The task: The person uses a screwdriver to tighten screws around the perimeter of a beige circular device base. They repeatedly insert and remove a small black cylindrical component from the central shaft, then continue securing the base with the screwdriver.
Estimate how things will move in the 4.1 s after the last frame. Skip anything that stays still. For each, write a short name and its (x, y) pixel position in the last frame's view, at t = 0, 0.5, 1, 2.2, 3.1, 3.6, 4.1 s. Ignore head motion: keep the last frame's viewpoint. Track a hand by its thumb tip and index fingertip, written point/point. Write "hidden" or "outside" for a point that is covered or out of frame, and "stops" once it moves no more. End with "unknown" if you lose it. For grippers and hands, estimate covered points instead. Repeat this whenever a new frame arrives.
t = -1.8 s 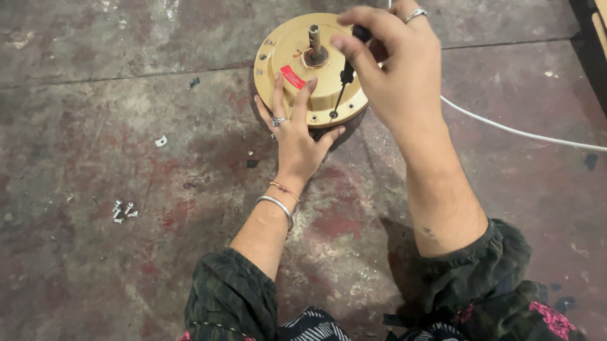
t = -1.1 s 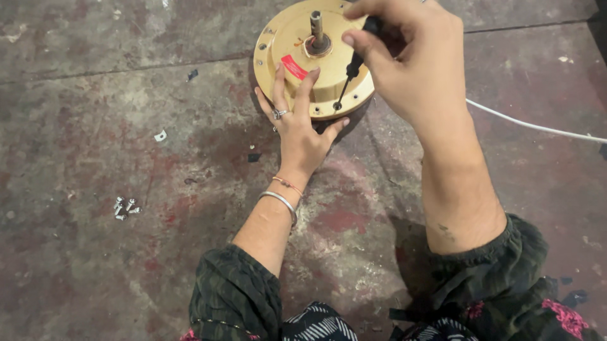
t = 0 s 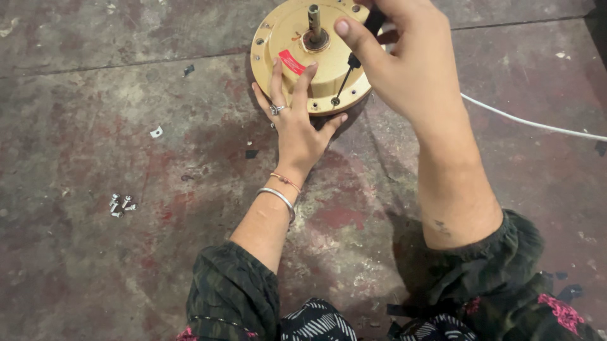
black screwdriver: (358, 52) (358, 52) (358, 55) (353, 56) (361, 54) (354, 59) (336, 65)
left hand: (347, 120)/(314, 68) (353, 119)/(319, 68) (349, 122)/(315, 70) (350, 118)/(314, 69) (347, 122)/(315, 69) (348, 120)/(314, 70) (334, 90)/(321, 84)
right hand: (349, 25)/outside (352, 28)/outside (350, 29)/outside (348, 31)/(347, 0) (357, 36)/outside (352, 30)/(347, 6) (311, 61)/(320, 37)

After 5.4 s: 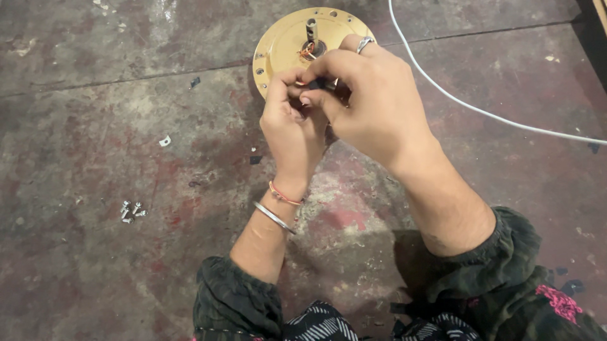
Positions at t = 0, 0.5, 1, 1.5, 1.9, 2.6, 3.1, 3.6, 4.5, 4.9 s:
black screwdriver: (318, 87) (330, 77) (373, 56) (361, 67) (354, 73) (348, 82) (356, 73) (356, 67) (346, 74) (341, 76)
left hand: (312, 87)/(306, 69) (339, 102)/(315, 70) (349, 126)/(327, 90) (343, 120)/(319, 94) (329, 126)/(315, 92) (348, 123)/(314, 91) stops
right hand: (311, 96)/(314, 77) (336, 79)/(319, 55) (356, 18)/(382, 10) (352, 41)/(360, 25) (345, 48)/(348, 20) (344, 77)/(335, 29) (341, 73)/(341, 22) (337, 42)/(365, 19) (329, 48)/(339, 16) (320, 64)/(338, 31)

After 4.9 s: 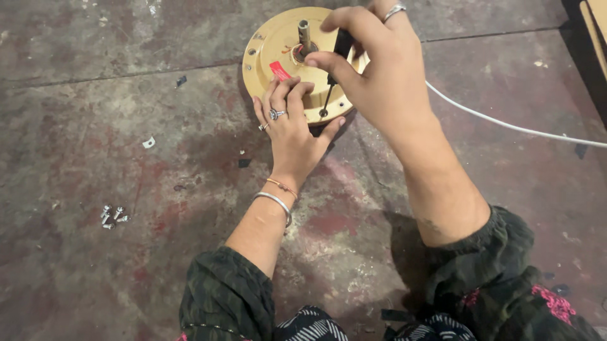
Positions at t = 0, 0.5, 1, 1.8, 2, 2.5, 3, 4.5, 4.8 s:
black screwdriver: (335, 70) (336, 65) (322, 68) (331, 81) (333, 66) (325, 77) (325, 75) (333, 77) (332, 76)
left hand: (342, 121)/(310, 86) (342, 116)/(309, 81) (310, 75)/(305, 62) (325, 104)/(322, 36) (324, 89)/(329, 59) (327, 98)/(317, 52) (329, 83)/(325, 55) (348, 96)/(313, 32) (331, 85)/(310, 34)
right hand: (315, 58)/(333, 26) (313, 74)/(318, 38) (314, 71)/(319, 24) (329, 82)/(312, 68) (314, 51)/(332, 29) (302, 67)/(322, 40) (320, 61)/(318, 37) (322, 67)/(332, 37) (328, 82)/(322, 56)

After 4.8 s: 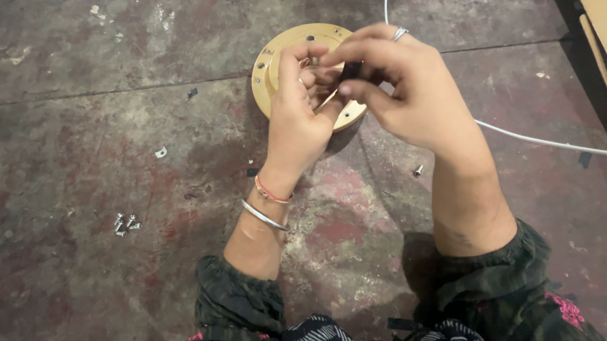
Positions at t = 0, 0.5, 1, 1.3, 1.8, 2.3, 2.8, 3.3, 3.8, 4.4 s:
left hand: (342, 94)/(323, 45) (341, 90)/(322, 42) (340, 95)/(328, 37) (345, 92)/(318, 46) (338, 98)/(330, 33) (346, 96)/(332, 41) (358, 98)/(334, 33) (359, 104)/(322, 46) (361, 106)/(330, 46) (343, 96)/(322, 44)
right hand: (341, 92)/(337, 67) (336, 81)/(340, 53) (354, 65)/(336, 36) (340, 68)/(353, 39) (326, 88)/(345, 63) (325, 79)/(345, 46) (335, 80)/(375, 70) (341, 73)/(363, 52) (344, 70)/(354, 43) (343, 104)/(345, 68)

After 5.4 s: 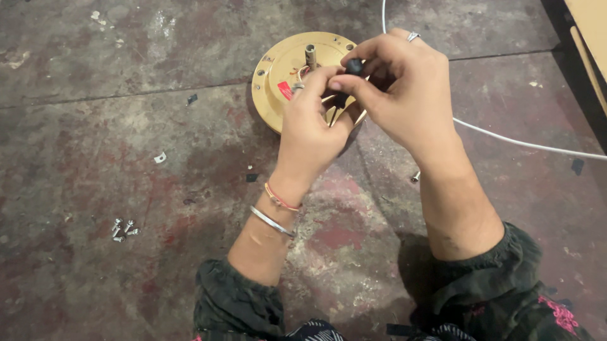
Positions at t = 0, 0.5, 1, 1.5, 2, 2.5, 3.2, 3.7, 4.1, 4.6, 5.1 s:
left hand: (355, 105)/(347, 68) (350, 98)/(348, 77) (345, 112)/(340, 61) (355, 112)/(337, 62) (362, 110)/(340, 54) (351, 106)/(341, 66) (340, 95)/(314, 39) (352, 108)/(342, 58) (358, 109)/(342, 55) (359, 107)/(348, 72) (338, 98)/(319, 39)
right hand: (331, 76)/(349, 53) (340, 78)/(364, 61) (334, 83)/(354, 62) (335, 82)/(363, 64) (337, 84)/(368, 68) (339, 76)/(365, 61) (349, 90)/(343, 61) (333, 81)/(362, 64) (336, 71)/(366, 52) (333, 75)/(371, 59) (337, 90)/(371, 63)

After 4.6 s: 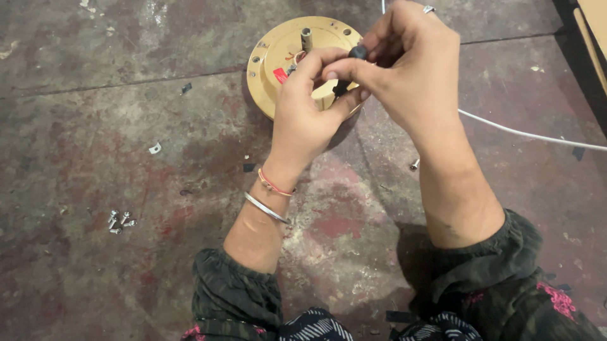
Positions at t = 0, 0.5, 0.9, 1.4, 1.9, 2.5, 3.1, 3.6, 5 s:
round beige fan motor housing: (307, 71) (307, 71) (307, 71) (307, 71) (307, 71) (310, 72) (311, 73) (313, 73) (327, 76)
black screwdriver: (344, 81) (345, 73) (342, 74) (337, 72) (337, 75) (350, 67) (393, 46) (377, 29) (432, 49)
left hand: (359, 94)/(347, 57) (336, 86)/(316, 23) (346, 81)/(347, 52) (344, 75)/(307, 16) (334, 93)/(317, 30) (323, 149)/(336, 72) (340, 141)/(331, 69) (300, 119)/(303, 84) (406, 180)/(429, 166)
right hand: (331, 60)/(371, 43) (335, 76)/(371, 48) (337, 70)/(361, 43) (344, 64)/(358, 26) (346, 75)/(326, 32) (336, 51)/(367, 16) (406, 22)/(415, 14) (389, 16)/outside (419, 48)/(420, 15)

